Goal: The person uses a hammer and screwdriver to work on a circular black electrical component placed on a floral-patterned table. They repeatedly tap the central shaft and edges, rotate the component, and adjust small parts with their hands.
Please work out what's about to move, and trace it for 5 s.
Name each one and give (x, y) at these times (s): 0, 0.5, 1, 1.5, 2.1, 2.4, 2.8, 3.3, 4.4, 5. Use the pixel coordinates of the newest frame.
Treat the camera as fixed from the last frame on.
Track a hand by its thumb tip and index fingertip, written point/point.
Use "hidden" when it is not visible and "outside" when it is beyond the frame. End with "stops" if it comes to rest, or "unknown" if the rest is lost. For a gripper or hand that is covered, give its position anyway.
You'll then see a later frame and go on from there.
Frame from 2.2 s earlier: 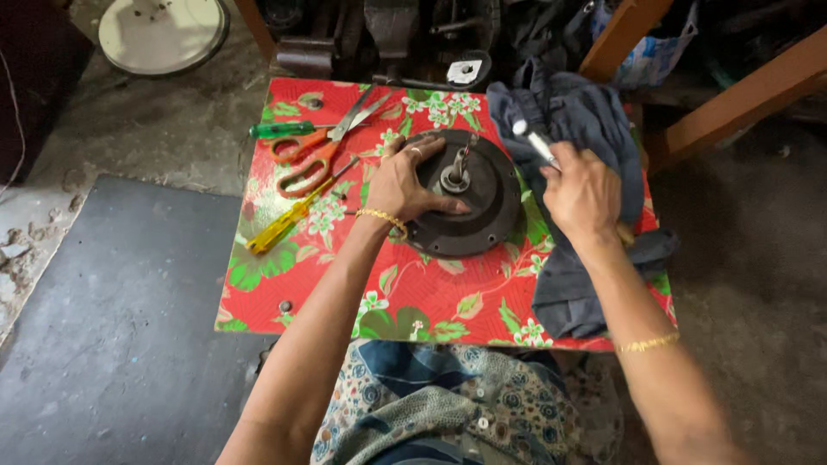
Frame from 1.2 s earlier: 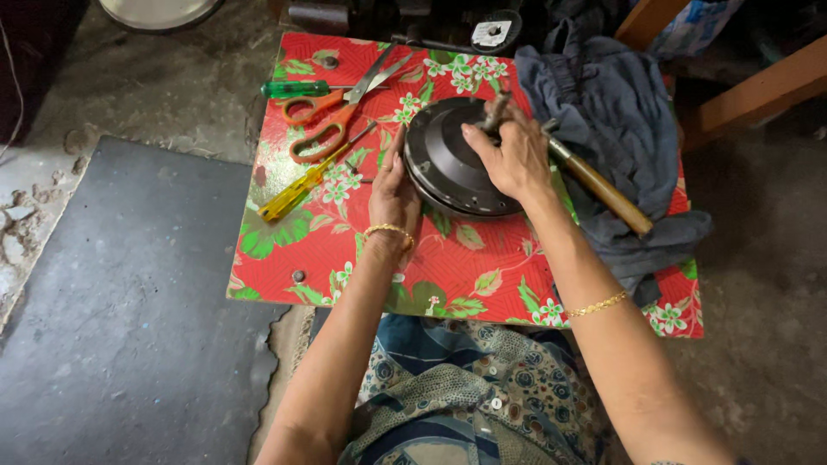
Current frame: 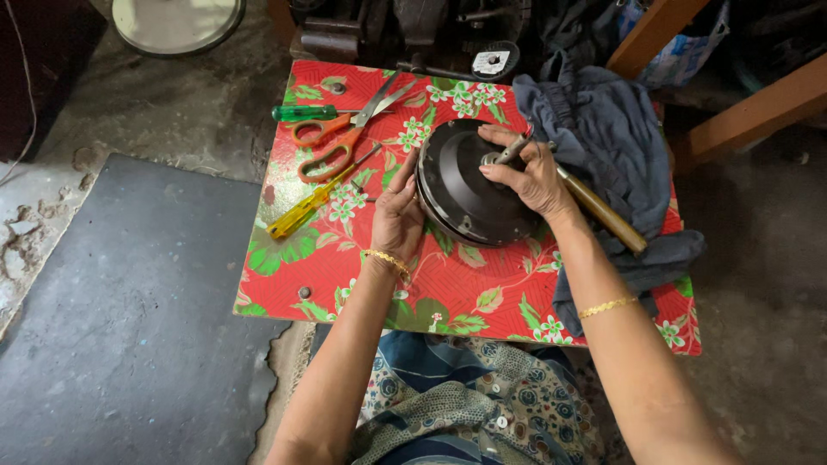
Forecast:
round black fan motor: (478, 182) (478, 186) (476, 188) (470, 196) (472, 195) (470, 197) (474, 196) (478, 184) stops
left hand: (414, 180)/(417, 149) (419, 185)/(417, 149) (416, 192)/(419, 144) (441, 135)/(409, 171) (438, 137)/(410, 178) (436, 136)/(412, 177) (429, 146)/(415, 153) (407, 184)/(420, 155) stops
right hand: (488, 174)/(485, 150) (476, 168)/(511, 167) (531, 146)/(527, 157) (484, 129)/(514, 155) (488, 120)/(517, 151) (498, 113)/(517, 152) (513, 116)/(519, 137) (465, 199)/(502, 145) (482, 207)/(489, 139) (454, 169)/(513, 166)

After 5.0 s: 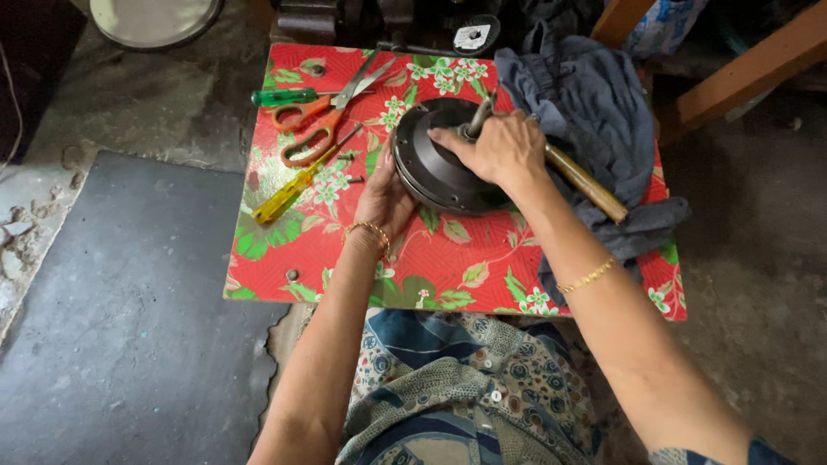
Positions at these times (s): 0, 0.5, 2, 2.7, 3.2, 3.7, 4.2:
round black fan motor: (456, 156) (460, 157) (491, 153) (484, 158) (468, 173) (455, 170) (458, 172)
left hand: (388, 156)/(399, 128) (390, 160)/(394, 126) (484, 176)/(431, 124) (472, 187)/(422, 137) (423, 182)/(405, 156) (388, 161)/(383, 142) (395, 151)/(400, 129)
right hand: (433, 140)/(494, 135) (465, 165)/(479, 108) (536, 183)/(497, 104) (526, 189)/(486, 108) (479, 213)/(488, 118) (550, 144)/(541, 132) (518, 128)/(516, 118)

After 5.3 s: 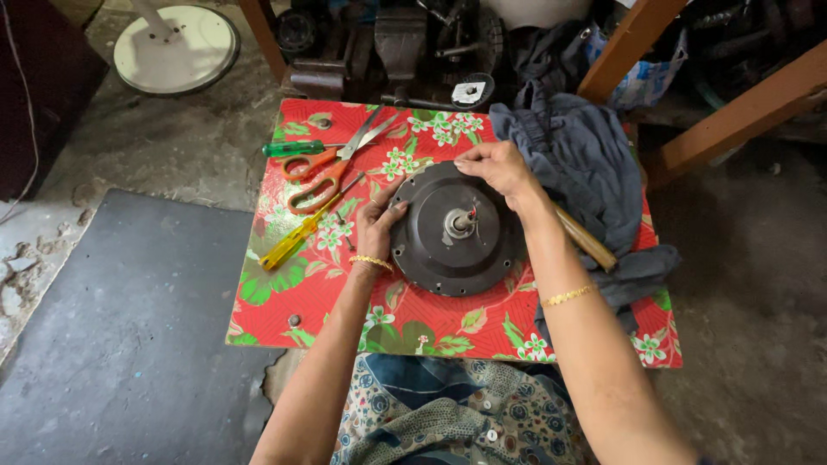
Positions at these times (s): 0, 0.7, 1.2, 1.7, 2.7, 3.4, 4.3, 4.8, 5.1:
round black fan motor: (456, 229) (451, 222) (457, 194) (447, 201) (451, 203) (465, 207) (463, 218) (468, 226) (476, 239)
left hand: (401, 207)/(401, 177) (410, 200)/(401, 185) (453, 223)/(420, 185) (427, 199)/(415, 193) (477, 223)/(430, 185) (482, 212)/(444, 172) (467, 232)/(445, 194) (500, 239)/(453, 185) (502, 252)/(458, 203)
right hand: (457, 166)/(457, 163) (473, 166)/(470, 169) (472, 177)/(471, 140) (459, 200)/(455, 156) (467, 188)/(472, 175) (488, 179)/(490, 180) (487, 178)/(491, 182) (492, 191)/(499, 199) (500, 210)/(505, 216)

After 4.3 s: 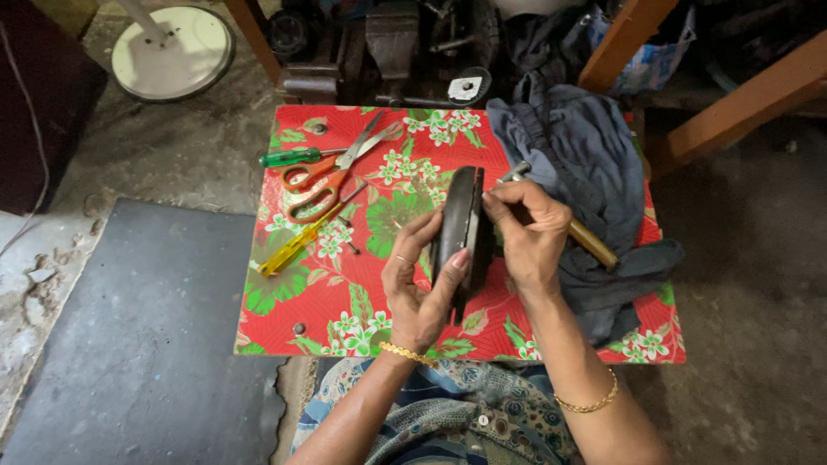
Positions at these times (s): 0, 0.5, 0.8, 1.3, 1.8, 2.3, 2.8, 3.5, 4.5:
round black fan motor: (463, 238) (468, 247) (476, 260) (480, 272) (455, 242) (452, 228) (450, 231) (458, 240) (427, 246)
left hand: (467, 254)/(444, 217) (501, 261)/(451, 208) (503, 275)/(457, 226) (504, 291)/(460, 243) (482, 252)/(447, 180) (474, 239)/(439, 171) (486, 250)/(434, 182) (491, 229)/(438, 172) (408, 235)/(411, 175)
right hand: (487, 195)/(491, 199) (492, 210)/(499, 217) (500, 230)/(506, 234) (502, 216)/(509, 226) (486, 192)/(488, 205) (473, 182)/(482, 187) (475, 192)/(480, 200) (473, 181)/(478, 193) (478, 168)/(468, 158)

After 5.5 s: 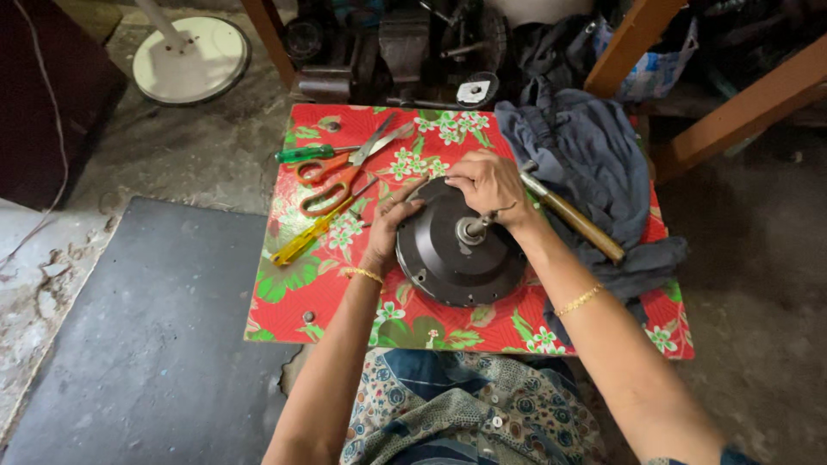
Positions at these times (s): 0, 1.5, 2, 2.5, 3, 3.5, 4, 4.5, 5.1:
round black fan motor: (460, 240) (453, 237) (450, 220) stops
yellow screwdriver: (315, 230) (315, 230) (315, 230) (315, 230) (315, 230) (309, 241) (337, 230) (556, 182) (481, 204)
left hand: (417, 206)/(427, 178) (400, 214)/(418, 178) (391, 194)/(399, 175) (399, 187)/(405, 175) (390, 180)/(401, 175) (347, 223)/(338, 201) (327, 232)/(320, 200) (363, 228)/(343, 212) (405, 233)/(389, 202)
right hand: (448, 180)/(450, 175) (524, 201)/(524, 201) (510, 161)/(506, 166) (492, 216)/(492, 210) (459, 227)/(458, 223) (528, 223)/(526, 207) (454, 252)/(452, 219) (487, 210)/(483, 209) (440, 234)/(437, 233)

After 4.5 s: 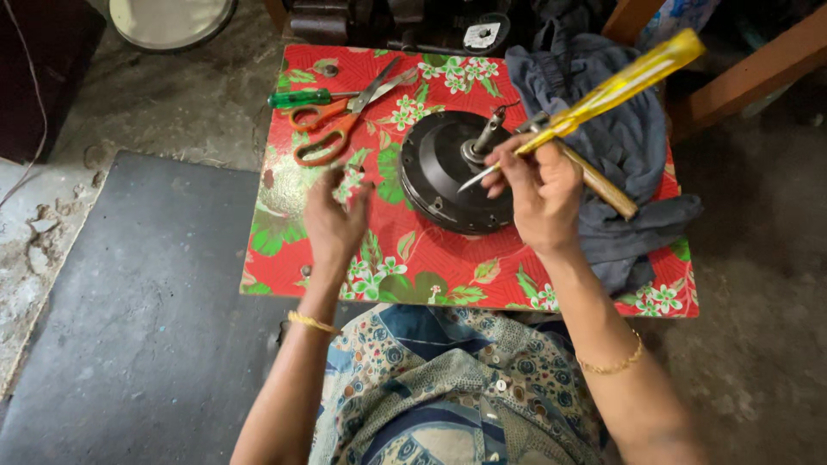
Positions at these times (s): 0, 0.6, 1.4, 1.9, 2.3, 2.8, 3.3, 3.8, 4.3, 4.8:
yellow screwdriver: (594, 103) (505, 139) (489, 119) (494, 118) (488, 120) (476, 135) (482, 137) (452, 160) (449, 142) (451, 144)
left hand: (368, 174)/(346, 156) (412, 182)/(395, 149) (400, 173)/(401, 141) (403, 175)/(401, 141) (402, 174)/(400, 142) (403, 173)/(401, 142) (412, 178)/(400, 143) (413, 180)/(402, 143) (412, 211)/(408, 165) (421, 208)/(414, 185)
right hand: (504, 152)/(499, 152) (451, 180)/(448, 179) (440, 173)/(438, 174) (442, 161)/(438, 164) (437, 169)/(435, 171) (428, 179)/(432, 175) (429, 179)/(435, 177) (415, 194)/(425, 190) (415, 191)/(424, 185) (410, 185)/(417, 183)

